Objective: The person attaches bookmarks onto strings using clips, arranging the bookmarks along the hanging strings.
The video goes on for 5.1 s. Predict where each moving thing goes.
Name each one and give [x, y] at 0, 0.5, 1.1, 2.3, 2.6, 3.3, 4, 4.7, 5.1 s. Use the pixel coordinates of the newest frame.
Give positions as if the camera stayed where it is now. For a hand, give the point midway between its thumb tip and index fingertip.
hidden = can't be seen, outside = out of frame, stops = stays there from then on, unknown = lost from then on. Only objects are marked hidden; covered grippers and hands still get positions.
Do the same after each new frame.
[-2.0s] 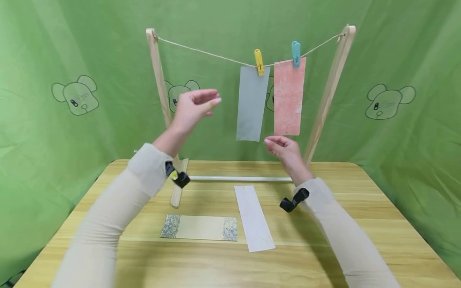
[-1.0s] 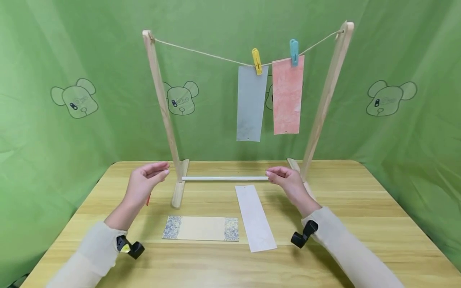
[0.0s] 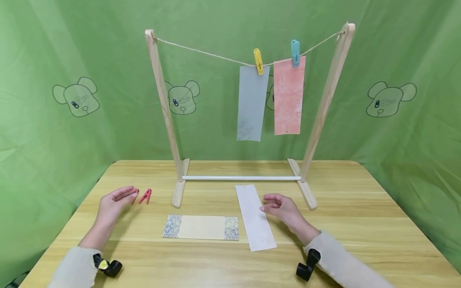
white bookmark: [255, 217] [255, 217] [255, 217] [254, 216] [258, 216] [252, 188] [231, 163] [226, 143] [224, 135]
red clothespin: [135, 196] [135, 196] [133, 195] [132, 195] [131, 192] [149, 175] [172, 151] [185, 118] [190, 106]
left hand: [149, 190] [142, 189] [144, 194] [145, 198] [143, 193] [158, 173] [181, 146] [196, 113] [201, 96]
right hand: [273, 201] [271, 206] [269, 210] [272, 211] [276, 207] [274, 187] [256, 167] [251, 149] [248, 142]

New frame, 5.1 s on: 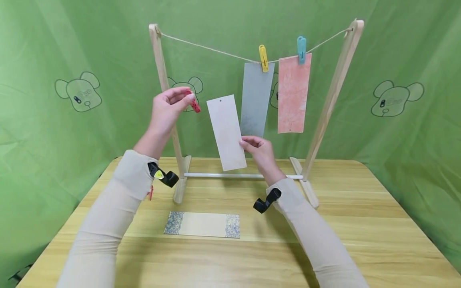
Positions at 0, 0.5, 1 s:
white bookmark: [227, 133] [223, 122] hidden
red clothespin: [194, 103] [203, 80] hidden
left hand: [205, 93] [214, 69] unknown
right hand: [251, 140] [248, 131] unknown

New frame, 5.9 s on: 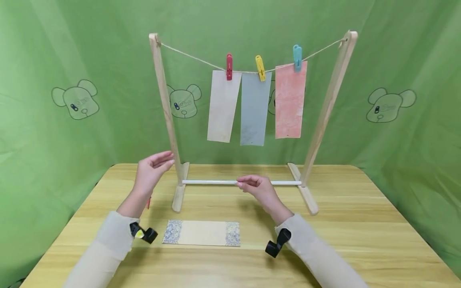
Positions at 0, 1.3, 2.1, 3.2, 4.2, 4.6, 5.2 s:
cream bookmark with patterned ends: [202, 233] [202, 233] [201, 232] [203, 228] [208, 176] [208, 160] [204, 144]
red clothespin: [148, 202] [148, 202] [146, 199] [147, 195] [167, 145] [180, 128] [187, 103]
left hand: [185, 156] [153, 188] [159, 199] [158, 197] [173, 138] [186, 121] [196, 93]
right hand: [249, 182] [234, 211] [222, 225] [229, 221] [237, 181] [235, 168] [231, 154]

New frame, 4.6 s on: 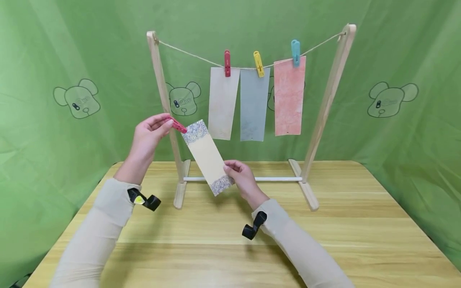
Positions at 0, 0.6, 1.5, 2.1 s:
cream bookmark with patterned ends: [208, 158] [204, 141] [201, 122] [200, 117]
red clothespin: [178, 126] [186, 100] [193, 58] [195, 43]
left hand: [185, 118] [195, 90] [202, 47] [207, 31]
right hand: [235, 165] [231, 152] [228, 137] [225, 134]

